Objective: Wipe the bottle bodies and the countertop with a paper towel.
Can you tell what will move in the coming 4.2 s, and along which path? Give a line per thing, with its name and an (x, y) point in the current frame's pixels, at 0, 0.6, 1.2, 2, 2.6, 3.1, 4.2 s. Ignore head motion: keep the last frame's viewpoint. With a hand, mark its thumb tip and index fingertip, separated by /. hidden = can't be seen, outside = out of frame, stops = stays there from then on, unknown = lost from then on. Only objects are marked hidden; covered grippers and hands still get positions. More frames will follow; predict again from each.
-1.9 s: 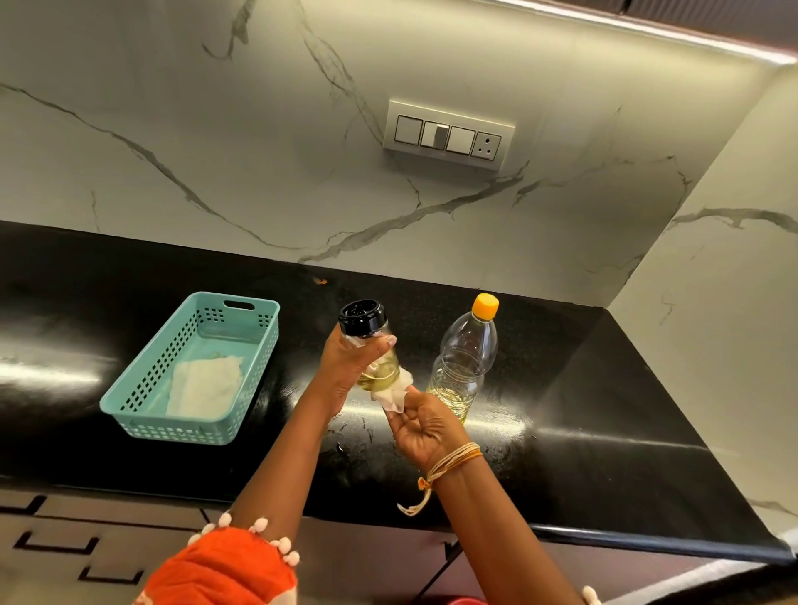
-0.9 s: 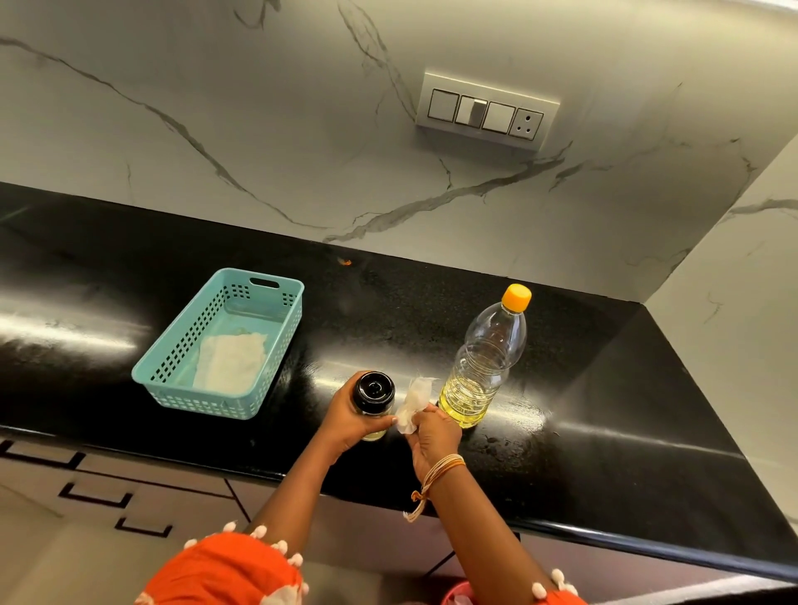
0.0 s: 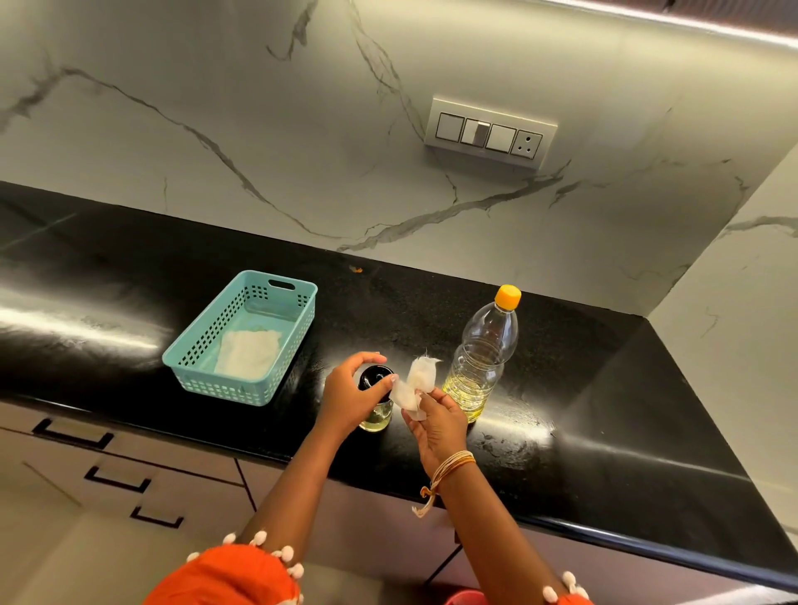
small glass bottle with black cap: (375, 398) (375, 402) (375, 402) (386, 378) (418, 306) (411, 303) (409, 308)
plastic oil bottle with yellow cap: (483, 355) (483, 355) (483, 351) (476, 352) (461, 279) (456, 277) (456, 275)
crumpled white paper towel: (415, 383) (381, 361) (352, 388) hidden hidden hidden (469, 463)
left hand: (392, 379)/(385, 362) (372, 364)/(377, 341) (367, 406)/(362, 383) (406, 392)/(387, 374) (435, 315)/(418, 308) (428, 317)/(400, 297) (413, 451)/(417, 444)
right hand: (415, 395)/(417, 388) (405, 384)/(402, 372) (441, 404)/(481, 401) (440, 374)/(475, 368) (434, 306)/(461, 299) (427, 312)/(464, 301) (477, 459)/(481, 469)

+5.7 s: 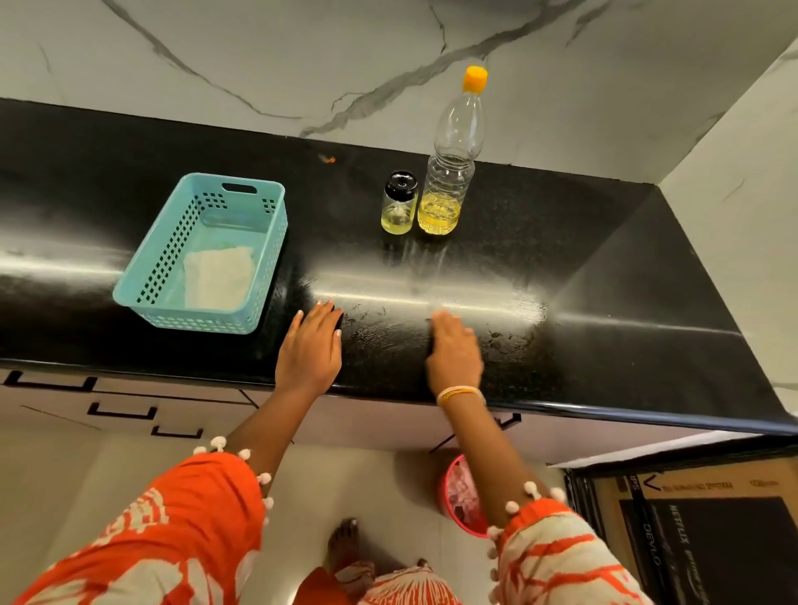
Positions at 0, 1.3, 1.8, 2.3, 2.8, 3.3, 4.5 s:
crumpled white paper towel: hidden hidden (556, 322) (478, 349) (395, 379) (522, 507) (487, 481)
left hand: (334, 332)/(333, 312) (312, 338)/(311, 300) (335, 340)/(336, 309) (318, 370)/(307, 338) (388, 439)/(385, 400) (524, 503)/(520, 500) (484, 493)/(483, 482)
right hand: (461, 353)/(454, 316) (336, 328)/(313, 302) (527, 353)/(547, 334) (432, 366)/(428, 331) (425, 422)/(408, 390) (543, 518)/(533, 510) (513, 512)/(512, 500)

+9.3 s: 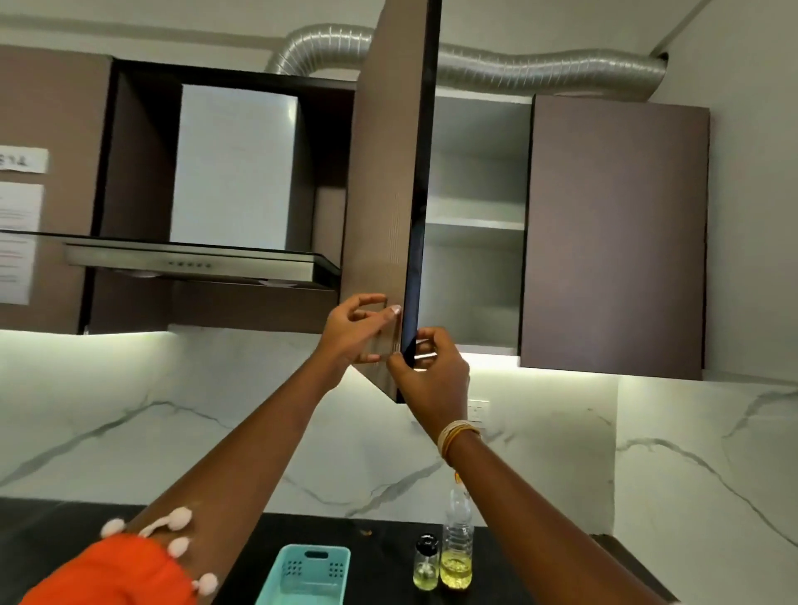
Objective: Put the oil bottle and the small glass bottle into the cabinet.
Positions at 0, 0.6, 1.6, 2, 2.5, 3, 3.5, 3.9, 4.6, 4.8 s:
small glass bottle with black cap: (426, 563) (426, 563) (426, 563) (426, 563) (426, 563) (421, 562) (421, 564) (418, 539) (422, 399) (425, 363)
plastic oil bottle with yellow cap: (458, 531) (458, 531) (458, 531) (458, 531) (458, 531) (453, 526) (450, 524) (449, 513) (454, 383) (458, 349)
brown ribbed cabinet door: (389, 200) (333, 172) (269, 235) stops
left hand: (395, 310)/(385, 297) (241, 310)/(242, 288) (387, 397)/(404, 344) (432, 456)/(441, 412) (430, 513)/(428, 479) (433, 565)/(411, 544) (436, 567)/(422, 550) (433, 538)/(419, 521) (435, 394)/(428, 386) (438, 356)/(431, 352)
right hand: (388, 349)/(412, 337) (240, 347)/(278, 325) (409, 412)/(424, 371) (436, 456)/(447, 423) (455, 511)/(474, 494) (442, 543)/(462, 529) (440, 541)/(453, 529) (440, 532)/(451, 517) (442, 400)/(453, 393) (447, 363)/(454, 359)

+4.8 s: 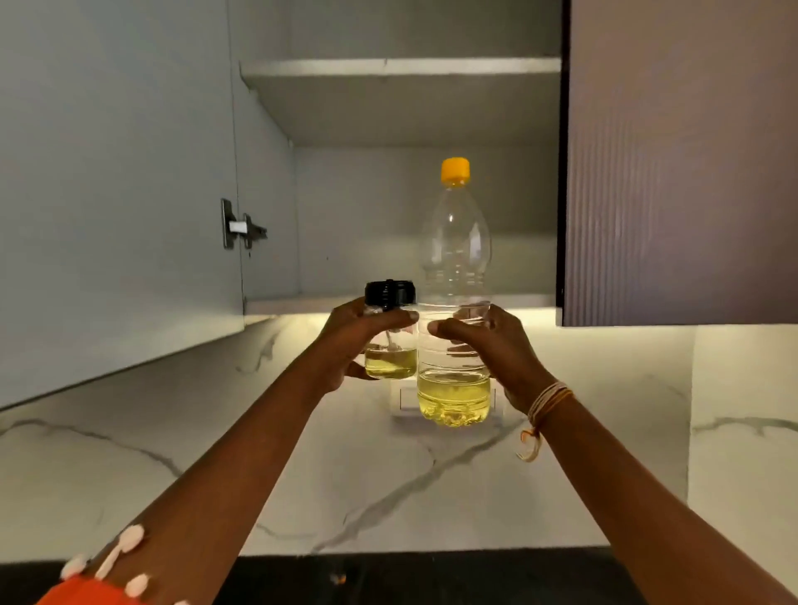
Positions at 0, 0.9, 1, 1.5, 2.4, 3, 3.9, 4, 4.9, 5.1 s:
small glass bottle with black cap: (390, 329) (388, 241) (393, 248) (399, 251) (394, 259) (394, 259) (394, 259) (394, 259) (394, 259) hidden
plastic oil bottle with yellow cap: (454, 296) (452, 198) (454, 200) (453, 210) stops
brown ribbed cabinet door: (118, 175) (118, 175) (118, 175) (118, 175) (118, 175) (118, 175) (118, 175) (118, 175) outside outside
left hand: (413, 314)/(402, 307) (414, 231)/(397, 230) (417, 238)/(400, 235) (426, 244)/(406, 238) (406, 234)/(383, 209) (397, 276)/(383, 235) (176, 107)/outside outside unknown
right hand: (431, 326)/(446, 316) (432, 201)/(445, 209) (434, 205)/(447, 211) (434, 214)/(445, 227) (424, 242)/(475, 213) (444, 274)/(471, 220) (315, 246)/(380, 118) (129, 224)/(255, 91) unknown

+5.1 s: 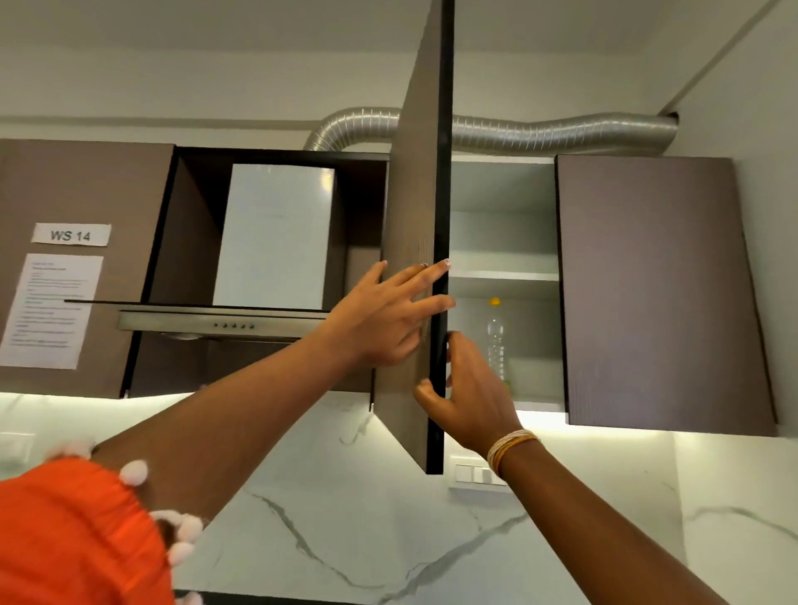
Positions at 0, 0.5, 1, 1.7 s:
brown ribbed cabinet door: (418, 243) (458, 258) (448, 271) (431, 268)
left hand: (432, 330)/(457, 298) (551, 353)/(567, 310) (548, 370)/(561, 336) (531, 371)/(536, 351)
right hand: (423, 379)/(437, 353) (563, 377)/(566, 350) (581, 378)/(582, 361) (551, 387)/(551, 368)

